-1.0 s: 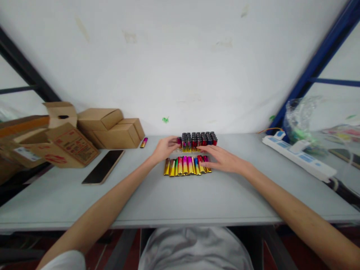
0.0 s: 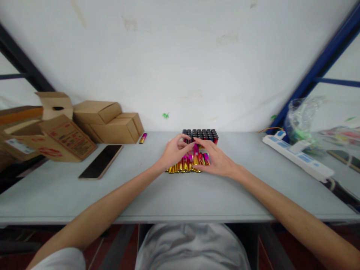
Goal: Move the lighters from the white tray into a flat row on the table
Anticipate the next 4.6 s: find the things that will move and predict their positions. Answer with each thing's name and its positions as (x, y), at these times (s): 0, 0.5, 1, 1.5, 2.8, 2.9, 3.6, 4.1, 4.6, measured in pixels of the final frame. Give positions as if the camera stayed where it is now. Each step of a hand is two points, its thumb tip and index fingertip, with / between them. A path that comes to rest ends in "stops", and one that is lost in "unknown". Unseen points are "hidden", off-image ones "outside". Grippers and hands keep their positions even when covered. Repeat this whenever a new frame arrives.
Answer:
magenta and gold lighters: (196, 154) (197, 163) (197, 162) (197, 162) (197, 162) (197, 162) hidden hidden hidden
silver and gold lighters: hidden (185, 139) (185, 138) (184, 138) (178, 136) (179, 137) (196, 156) (202, 156) (200, 160)
left hand: (195, 145)/(191, 141) (180, 140)/(181, 135) (187, 147)/(186, 128) (187, 145)/(186, 132) (183, 137)/(176, 131) (184, 137)/(177, 131) (202, 153)/(195, 150) (190, 136)/(188, 143) (182, 136)/(182, 140)
right hand: (195, 168)/(194, 139) (197, 175)/(192, 145) (198, 168)/(192, 145) (199, 166)/(192, 147) (199, 164)/(192, 150) (199, 163)/(193, 147) (196, 169)/(193, 141) (201, 169)/(198, 137) (198, 172)/(194, 141)

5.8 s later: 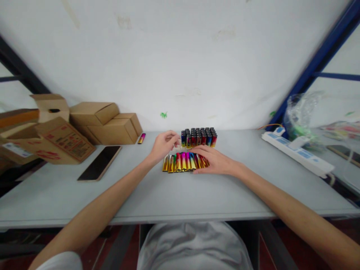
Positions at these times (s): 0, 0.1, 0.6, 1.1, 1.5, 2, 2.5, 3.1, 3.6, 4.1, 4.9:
blue and gold lighters: (183, 138) (183, 138) (183, 138) (184, 138) (182, 137) (176, 135) (192, 152) (192, 151) (185, 158) (191, 159) (196, 161)
left hand: (180, 136)/(179, 141) (179, 136)/(179, 137) (186, 146)/(183, 130) (187, 145)/(184, 134) (186, 142)/(183, 132) (179, 137)/(175, 131) (198, 151)/(195, 148) (197, 149)/(194, 149) (173, 128)/(172, 136) (174, 133)/(174, 139) (185, 137)/(182, 135)
right hand: (195, 175)/(188, 152) (195, 176)/(188, 152) (203, 158)/(199, 148) (205, 175)/(197, 154) (205, 176)/(196, 153) (204, 170)/(197, 151) (190, 168)/(188, 138) (190, 164)/(189, 136) (186, 173)/(183, 143) (190, 174)/(185, 148) (198, 154)/(194, 145)

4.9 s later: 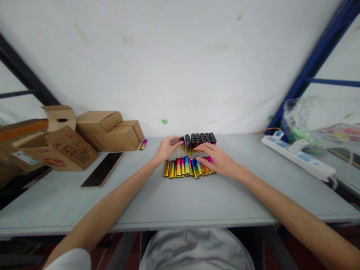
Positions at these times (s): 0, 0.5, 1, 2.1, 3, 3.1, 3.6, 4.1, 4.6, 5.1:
magenta and gold lighters: (182, 143) (191, 155) (193, 164) (192, 165) (196, 165) (196, 165) (196, 165) hidden hidden hidden
silver and gold lighters: (187, 143) (187, 143) (187, 143) (187, 143) (188, 141) (188, 140) (184, 143) (186, 152) (193, 158) (207, 150)
left hand: (185, 142)/(183, 141) (195, 153)/(189, 149) (189, 151)/(187, 154) (185, 145)/(183, 144) (194, 148)/(190, 136) (193, 147)/(189, 134) (189, 146)/(186, 139) (191, 148)/(186, 138) (201, 156)/(193, 141) (190, 139)/(193, 140)
right hand: (198, 159)/(194, 151) (193, 174)/(190, 144) (196, 177)/(190, 148) (197, 183)/(188, 152) (196, 180)/(189, 152) (196, 179)/(190, 151) (196, 174)/(190, 151) (196, 172)/(194, 140) (194, 174)/(189, 146) (207, 164)/(206, 135)

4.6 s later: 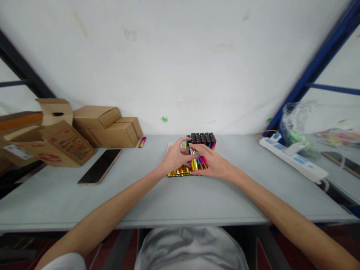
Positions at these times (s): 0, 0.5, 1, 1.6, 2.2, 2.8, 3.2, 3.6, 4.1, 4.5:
silver and gold lighters: (193, 158) (207, 151) (204, 162) (206, 163) (209, 164) (214, 164) stops
left hand: (200, 156)/(192, 141) (191, 139)/(193, 140) (176, 134)/(179, 138) (177, 137)/(178, 142) (180, 144)/(181, 142) (183, 146)/(184, 142) (182, 147)/(183, 143) (182, 146)/(183, 143) (182, 146)/(183, 141) (190, 148)/(187, 137)
right hand: (193, 174)/(189, 145) (206, 165)/(206, 136) (205, 175)/(197, 150) (211, 176)/(201, 152) (214, 176)/(203, 152) (219, 177)/(209, 156) (215, 179)/(207, 155) (211, 180)/(206, 157) (209, 177)/(206, 157) (209, 178)/(206, 157)

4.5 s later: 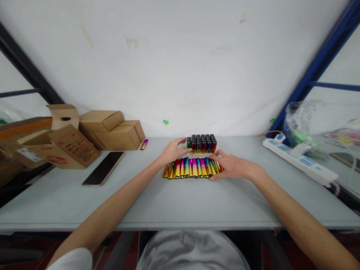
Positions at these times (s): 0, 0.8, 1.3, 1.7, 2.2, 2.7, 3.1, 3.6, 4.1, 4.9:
green and gold lighter: (189, 145) (190, 145) (188, 144) (186, 144) (186, 142) (184, 135) (197, 143) (179, 143) (170, 162) (172, 165)
blue and gold lighter: hidden hidden hidden hidden (183, 146) (183, 141) (196, 154) (211, 154) (218, 165) (218, 166)
left hand: (191, 150)/(189, 139) (193, 149)/(192, 139) (191, 146)/(188, 138) (189, 145)/(186, 136) (188, 142)/(186, 134) (187, 137)/(181, 128) (200, 148)/(194, 139) (183, 144)/(179, 137) (178, 163)/(170, 160) (180, 167)/(175, 158)
right hand: (211, 180)/(208, 159) (212, 153)/(211, 153) (212, 154)/(211, 153) (212, 154)/(211, 153) (211, 156)/(211, 154) (210, 155)/(210, 152) (197, 162)/(201, 159) (211, 159)/(207, 145) (218, 169)/(211, 159) (216, 167)/(212, 161)

